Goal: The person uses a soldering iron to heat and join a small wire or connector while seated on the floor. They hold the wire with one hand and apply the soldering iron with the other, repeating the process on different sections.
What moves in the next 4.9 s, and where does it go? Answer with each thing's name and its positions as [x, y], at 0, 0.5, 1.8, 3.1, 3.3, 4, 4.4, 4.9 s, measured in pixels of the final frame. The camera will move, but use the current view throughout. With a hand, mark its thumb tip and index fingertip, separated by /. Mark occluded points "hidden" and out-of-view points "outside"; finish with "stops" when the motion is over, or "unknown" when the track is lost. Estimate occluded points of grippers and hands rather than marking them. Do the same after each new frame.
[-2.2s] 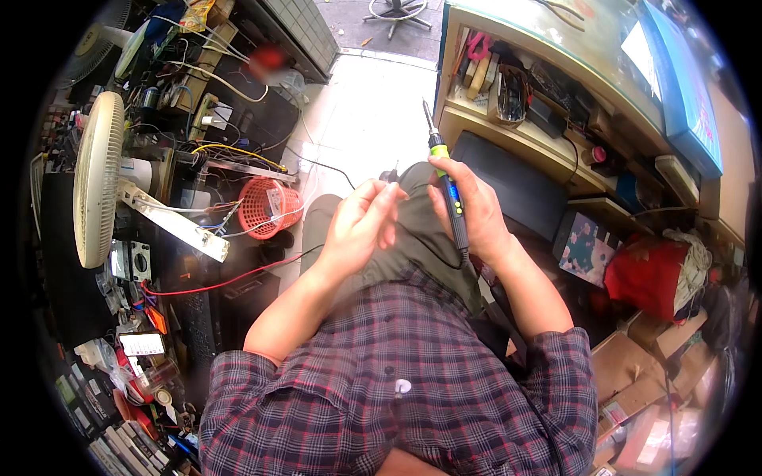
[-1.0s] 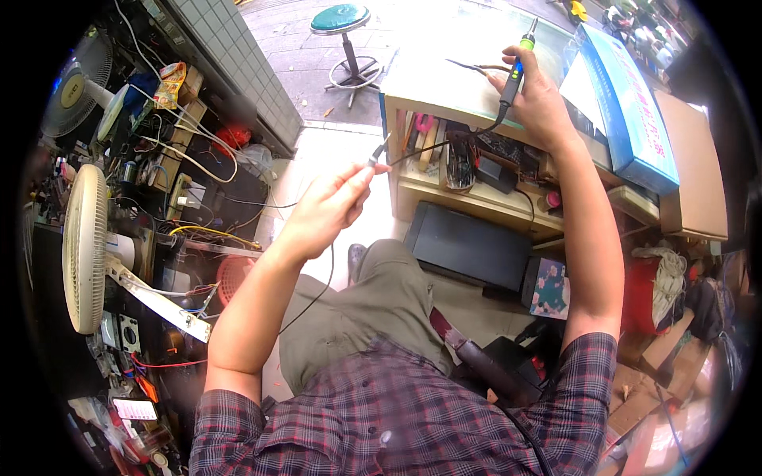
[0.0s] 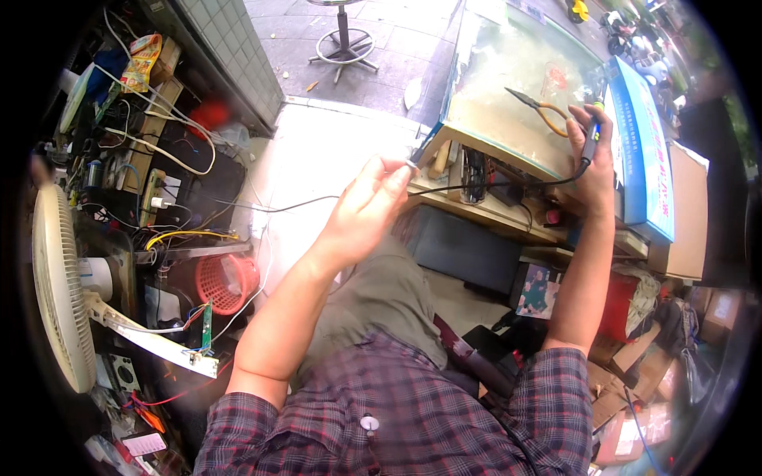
green and black soldering iron: [593, 131] [688, 187] outside outside outside outside outside outside
gray test probe with wire: [411, 165] [628, 191] outside outside outside outside outside outside
yellow-handled needle-nose pliers: [538, 107] [538, 107] [538, 107] [578, 434] [565, 453] outside outside hidden
left hand: [403, 170]/[413, 173] [627, 209]/[613, 198] outside outside outside outside outside outside
right hand: [570, 123]/[586, 107] [675, 181]/[683, 164] outside [576, 441]/[588, 428] [563, 458]/[572, 449] outside outside outside

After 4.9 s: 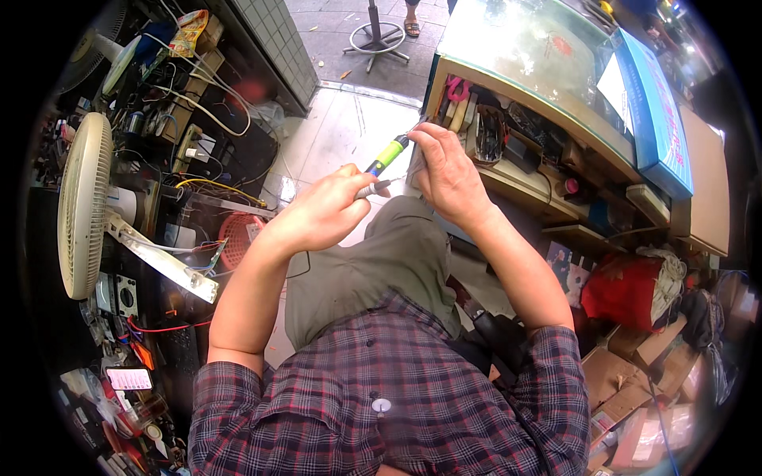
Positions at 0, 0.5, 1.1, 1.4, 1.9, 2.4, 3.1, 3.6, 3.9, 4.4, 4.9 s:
green and black soldering iron: [381, 163] [385, 168] [401, 58] outside hidden hidden outside outside outside outside outside
gray test probe with wire: [370, 189] [374, 190] [391, 113] outside outside hidden outside outside outside outside outside
yellow-handled needle-nose pliers: hidden hidden hidden outside outside hidden outside outside [474, 17] stops
left hand: [355, 201]/[376, 191] [360, 203]/[383, 193] [411, 133]/[419, 116] outside outside unknown
right hand: [422, 163]/[412, 134] [419, 168]/[411, 140] [460, 80]/[461, 36] outside outside outside outside outside outside outside outside

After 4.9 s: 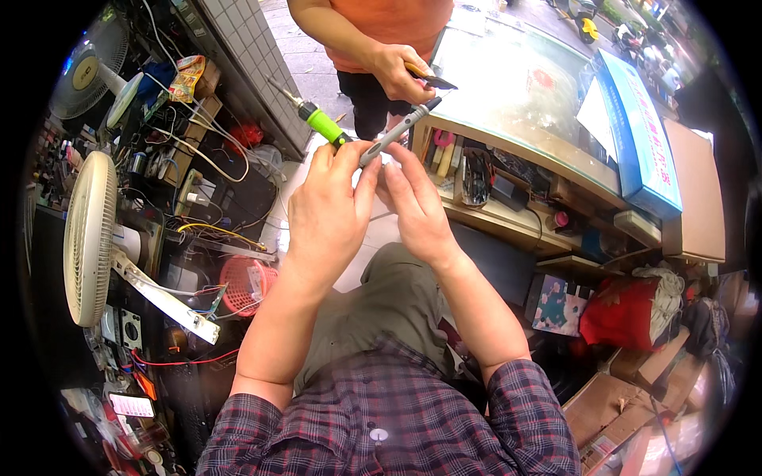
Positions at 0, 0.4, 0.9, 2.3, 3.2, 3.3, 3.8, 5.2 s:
green and black soldering iron: [337, 138] [472, 210] [648, 279] [679, 171] [609, 112] [606, 110] stops
gray test probe with wire: [400, 127] [508, 132] [642, 163] [652, 150] [577, 90] [574, 89] stops
left hand: [375, 167]/[367, 144] [484, 159]/[486, 127] [641, 177]/[636, 159] [652, 155]/[650, 146] [576, 95]/[575, 89] [573, 93]/[572, 88] stops
right hand: [390, 167]/[374, 146] [503, 232]/[481, 214] [664, 301]/[655, 290] [684, 174]/[678, 166] [607, 114]/[608, 106] [604, 112]/[605, 104] stops

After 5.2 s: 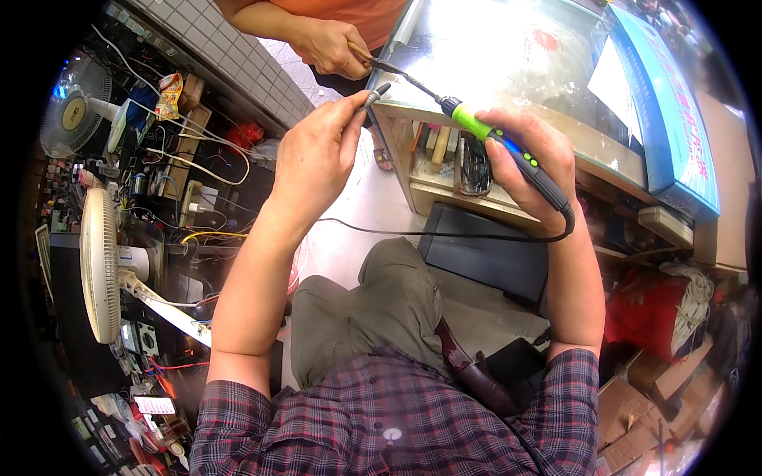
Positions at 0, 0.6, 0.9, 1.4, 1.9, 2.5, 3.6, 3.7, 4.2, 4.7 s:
green and black soldering iron: [497, 136] [503, 127] [499, 114] [503, 115] [493, 115] [482, 116] [433, 110] [432, 109] [436, 102] [445, 101]
gray test probe with wire: [371, 98] [371, 93] [372, 87] [374, 84] [368, 82] [358, 83] [341, 79] stops
left hand: [360, 117]/[364, 97] [357, 112]/[364, 85] [359, 105]/[366, 82] [362, 100]/[367, 81] [358, 99]/[362, 80] [347, 99]/[351, 82] [330, 95]/[336, 78] [329, 94]/[335, 77] [328, 92]/[334, 73] [333, 92]/[339, 70]
right hand: [489, 143]/[484, 115] [497, 132]/[492, 104] [496, 119]/[490, 94] [504, 117]/[502, 98] [495, 118]/[493, 99] [482, 117]/[481, 98] [429, 114]/[421, 91] [428, 113]/[420, 90] [436, 108]/[426, 82] [443, 107]/[433, 82]

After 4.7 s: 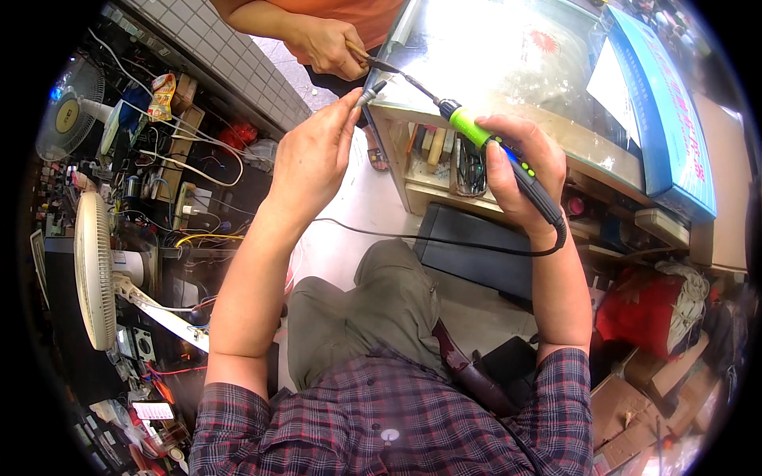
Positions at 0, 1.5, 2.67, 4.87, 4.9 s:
green and black soldering iron: [493, 143] hidden [500, 136] [517, 141] [517, 141]
gray test probe with wire: [368, 95] [369, 100] [371, 93] [394, 95] [394, 95]
left hand: [355, 116]/[360, 89] [357, 117]/[358, 100] [356, 112]/[360, 91] [381, 112]/[384, 88] [381, 112]/[385, 88]

